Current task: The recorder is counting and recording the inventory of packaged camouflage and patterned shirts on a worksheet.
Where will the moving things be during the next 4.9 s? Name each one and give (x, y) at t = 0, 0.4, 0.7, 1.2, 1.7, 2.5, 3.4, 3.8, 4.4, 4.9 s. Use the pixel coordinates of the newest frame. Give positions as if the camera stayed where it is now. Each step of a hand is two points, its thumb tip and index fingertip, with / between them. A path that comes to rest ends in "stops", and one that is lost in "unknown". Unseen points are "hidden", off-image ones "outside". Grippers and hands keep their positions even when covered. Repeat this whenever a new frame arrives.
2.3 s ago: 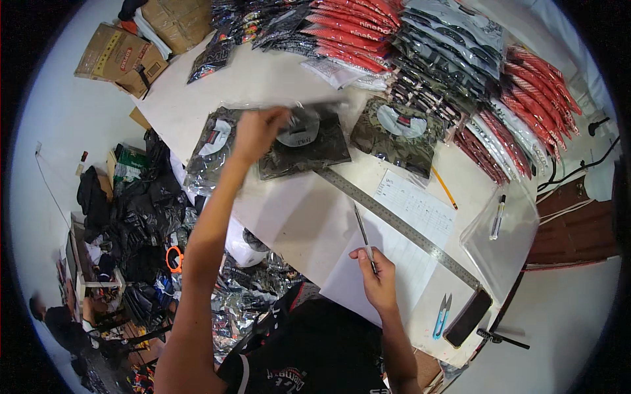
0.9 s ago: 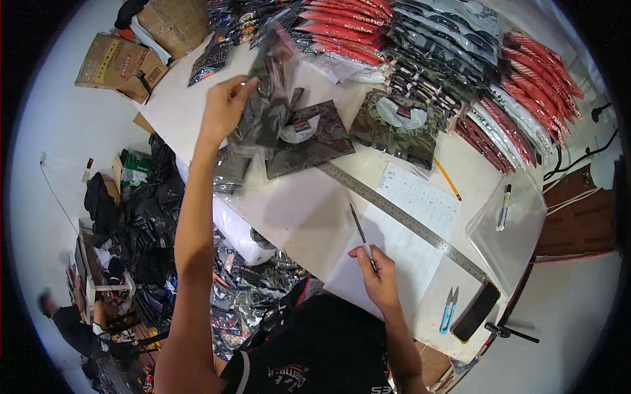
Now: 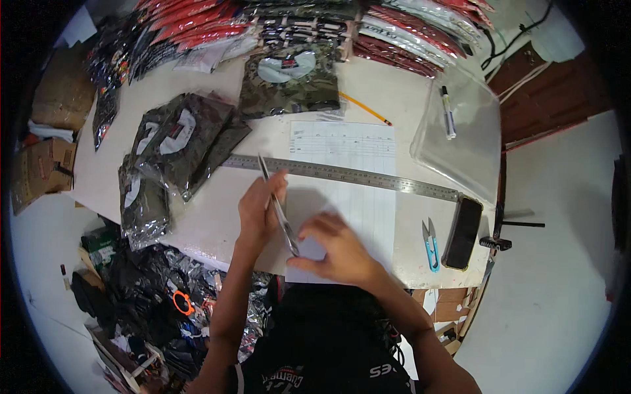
clear ballpoint pen: (278, 207) (279, 195) (275, 195) (251, 130) (255, 133) (255, 130) (251, 128) (252, 127) (251, 126) (246, 128)
long steel ruler: (343, 175) (340, 180) (335, 180) (329, 181) (320, 186) stops
left hand: (284, 190)/(286, 179) (289, 188)/(288, 175) (284, 186)/(282, 171) (289, 125)/(290, 133) (297, 144)/(283, 150) (298, 145)/(284, 152) (296, 146)/(284, 152) (296, 144)/(285, 151) (295, 146)/(283, 151) (290, 144)/(276, 147)
right hand: (290, 256)/(304, 242) (306, 204)/(315, 176) (308, 204)/(315, 177) (303, 198)/(307, 168) (303, 204)/(306, 173) stops

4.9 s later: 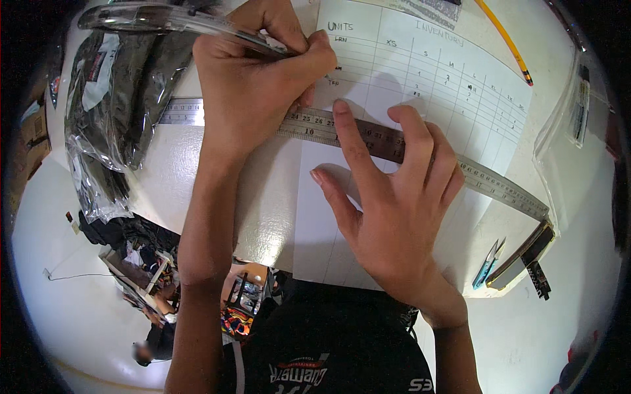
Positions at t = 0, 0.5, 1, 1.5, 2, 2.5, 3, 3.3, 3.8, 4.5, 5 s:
clear ballpoint pen: (197, 24) (171, 61) (181, 65) (209, 60) (205, 57) (201, 58) (197, 48) (194, 50) (190, 48) (178, 45) (183, 63)
left hand: (312, 45)/(274, 57) (305, 56)/(267, 82) (307, 53)/(270, 79) (311, 58)/(274, 81) (312, 63)/(270, 78) (309, 60)/(273, 78) (313, 58)/(273, 79) (305, 55)/(271, 78) (310, 52)/(274, 76) (295, 42)/(253, 61) (305, 60)/(262, 87)

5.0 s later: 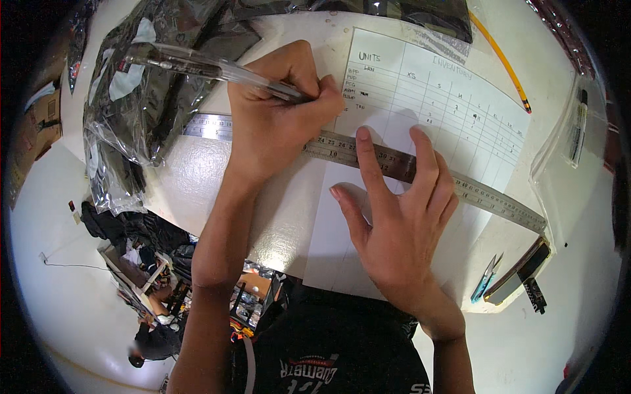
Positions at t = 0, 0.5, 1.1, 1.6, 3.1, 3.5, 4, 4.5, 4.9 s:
clear ballpoint pen: (225, 71) (228, 70) (231, 67) (231, 65) (231, 64) (226, 59) (282, 49) (327, 42) (334, 39)
left hand: (334, 84)/(297, 103) (333, 86)/(296, 103) (334, 87)/(297, 102) (332, 82)/(302, 102) (337, 87)/(303, 102) (340, 76)/(301, 95) (357, 76)/(328, 84) (376, 54)/(349, 60) (398, 54)/(368, 55)

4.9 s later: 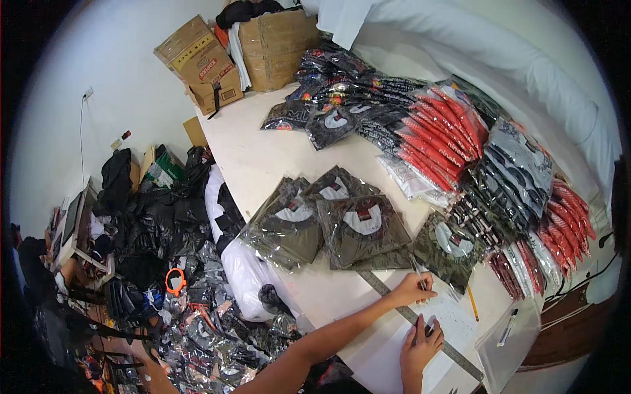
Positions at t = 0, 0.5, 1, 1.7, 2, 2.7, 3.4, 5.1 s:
clear ballpoint pen: (420, 279) (422, 274) (424, 274) (418, 276) (411, 269) (408, 278) (410, 276) (413, 276)
left hand: (437, 293)/(427, 290) (439, 291)/(429, 291) (441, 289)/(431, 291) (432, 289)/(424, 291) (427, 284)/(420, 282) (413, 297)/(405, 293) stops
right hand: (415, 330)/(422, 318) (415, 330)/(422, 319) (414, 331)/(423, 320) (408, 331)/(416, 320) (409, 328)/(417, 317) (405, 331)/(414, 319) (402, 331)/(410, 317) unknown

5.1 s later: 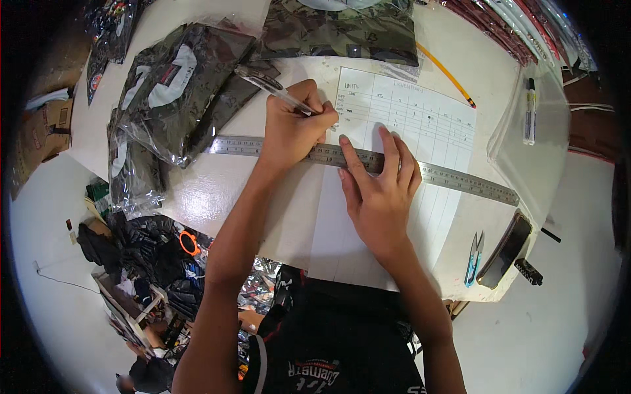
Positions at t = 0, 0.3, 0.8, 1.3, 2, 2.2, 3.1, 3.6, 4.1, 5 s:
clear ballpoint pen: (279, 93) (280, 92) (279, 93) (271, 92) (422, 164) (480, 119) (503, 102) stops
long steel ruler: (367, 161) (367, 161) (367, 161) (367, 161) (367, 161) (367, 161) (367, 161) (378, 156) (391, 150) (394, 141)
yellow pencil: (447, 74) (447, 74) (447, 74) (447, 74) (447, 74) (447, 74) (464, 97) (280, 115) (280, 102) (282, 92)
left hand: (334, 114)/(311, 117) (333, 114)/(311, 118) (333, 111)/(310, 119) (327, 99)/(304, 105) (411, 123)/(407, 112) (461, 84)/(467, 79) (462, 119)/(472, 112) (303, 171)/(320, 142) (306, 159)/(328, 130) (314, 143)/(325, 120)

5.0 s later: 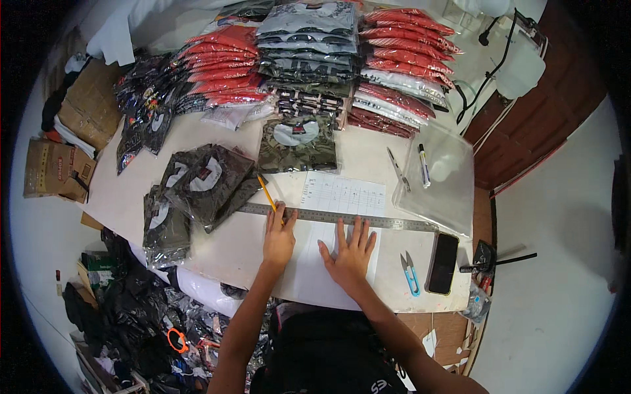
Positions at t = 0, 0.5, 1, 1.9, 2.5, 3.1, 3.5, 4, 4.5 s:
long steel ruler: (337, 218) (339, 218) (331, 231) (319, 243) (302, 244) stops
yellow pencil: (268, 195) (271, 193) (264, 211) (253, 235) (237, 240) (236, 235) stops
white inventory worksheet: (336, 239) (336, 239) (335, 248) (327, 256) (328, 253) (327, 248) stops
left hand: (288, 226)/(294, 211) (291, 226)/(296, 211) (288, 244)/(289, 230) (289, 273)/(277, 248) (286, 271)/(270, 249) (289, 270)/(272, 246) unknown

